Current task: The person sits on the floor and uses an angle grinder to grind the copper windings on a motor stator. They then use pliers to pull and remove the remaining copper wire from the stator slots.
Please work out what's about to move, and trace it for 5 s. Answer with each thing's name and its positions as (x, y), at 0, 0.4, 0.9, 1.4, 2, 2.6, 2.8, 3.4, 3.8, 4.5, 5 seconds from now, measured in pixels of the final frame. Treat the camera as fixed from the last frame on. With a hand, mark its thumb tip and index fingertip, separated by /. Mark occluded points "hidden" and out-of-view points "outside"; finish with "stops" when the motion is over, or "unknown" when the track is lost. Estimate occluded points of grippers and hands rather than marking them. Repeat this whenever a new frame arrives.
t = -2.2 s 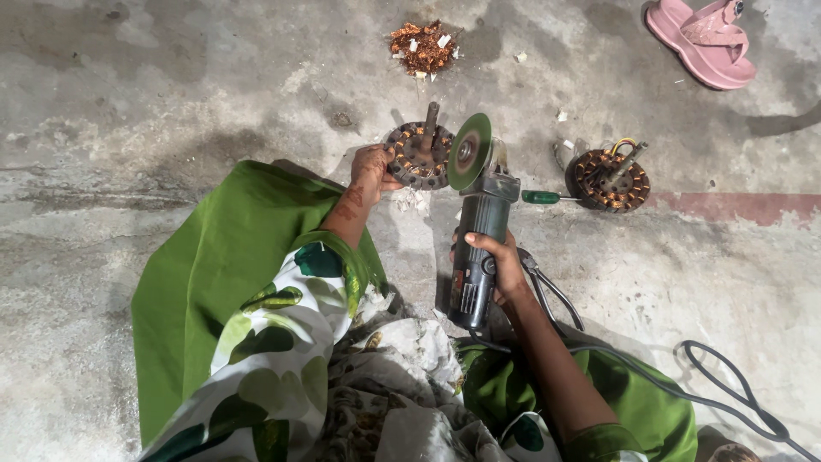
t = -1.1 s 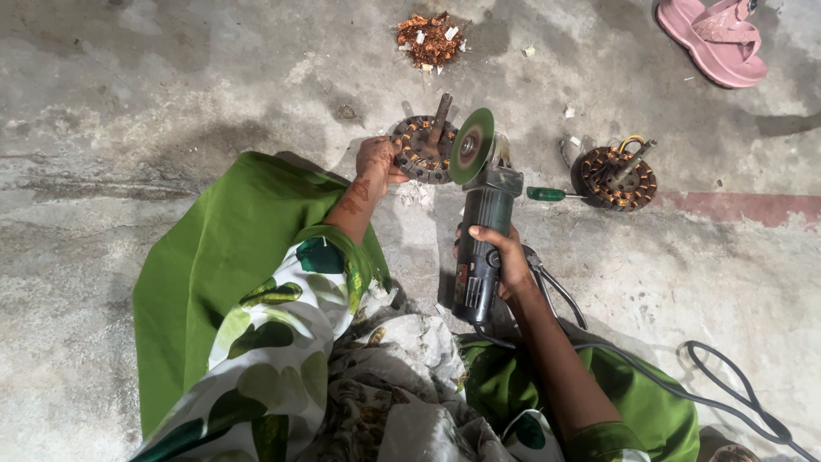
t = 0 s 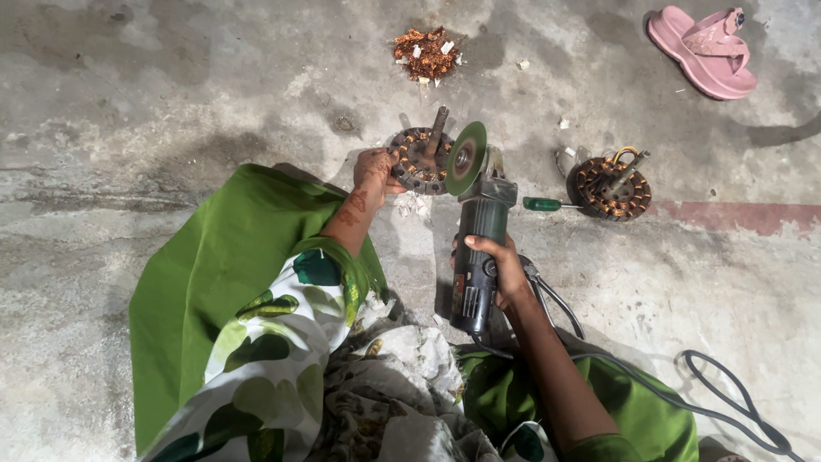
left hand: (403, 146)/(399, 143) (401, 147)/(400, 146) (424, 172)/(424, 176) (434, 173)/(434, 177) (422, 157)/(424, 172) (428, 158)/(430, 169) (428, 157)/(431, 168) (428, 158)/(427, 168) stops

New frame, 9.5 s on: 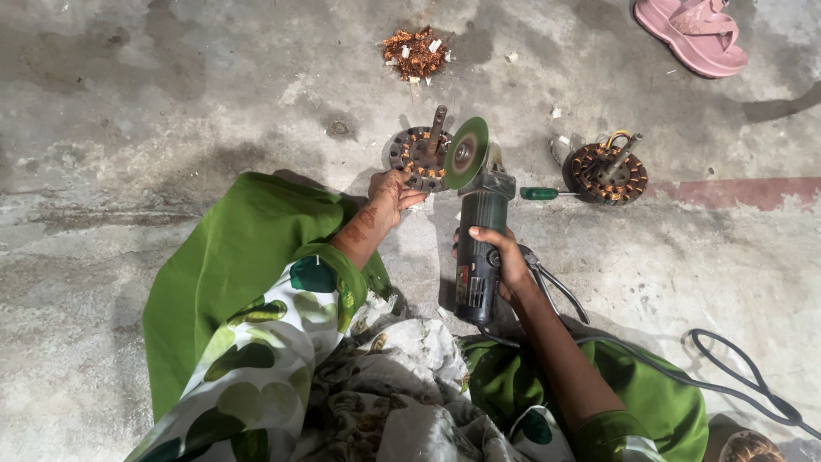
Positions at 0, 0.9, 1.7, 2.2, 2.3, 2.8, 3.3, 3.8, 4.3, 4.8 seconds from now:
left hand: (413, 165)/(414, 170) (411, 166)/(412, 172) (421, 179)/(422, 180) stops

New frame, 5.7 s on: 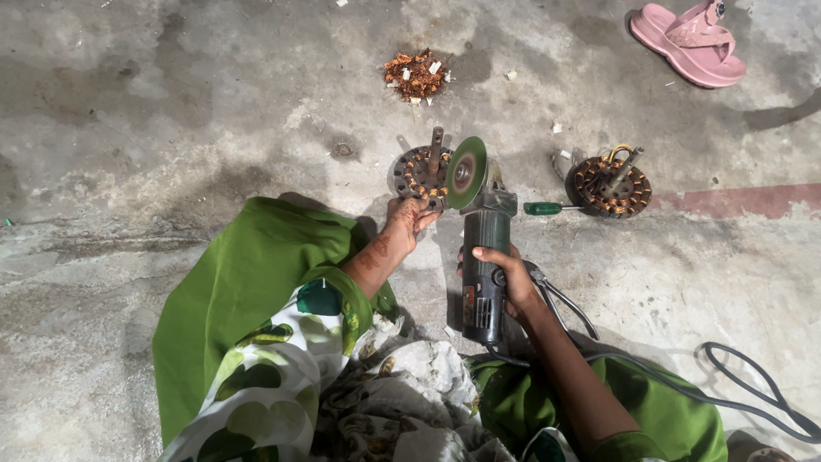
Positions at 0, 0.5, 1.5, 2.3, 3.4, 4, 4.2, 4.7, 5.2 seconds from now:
left hand: (426, 197)/(426, 194) (427, 194)/(426, 191) (418, 180)/(431, 187) (427, 185)/(442, 192) (428, 186)/(439, 192) (429, 186)/(438, 193) stops

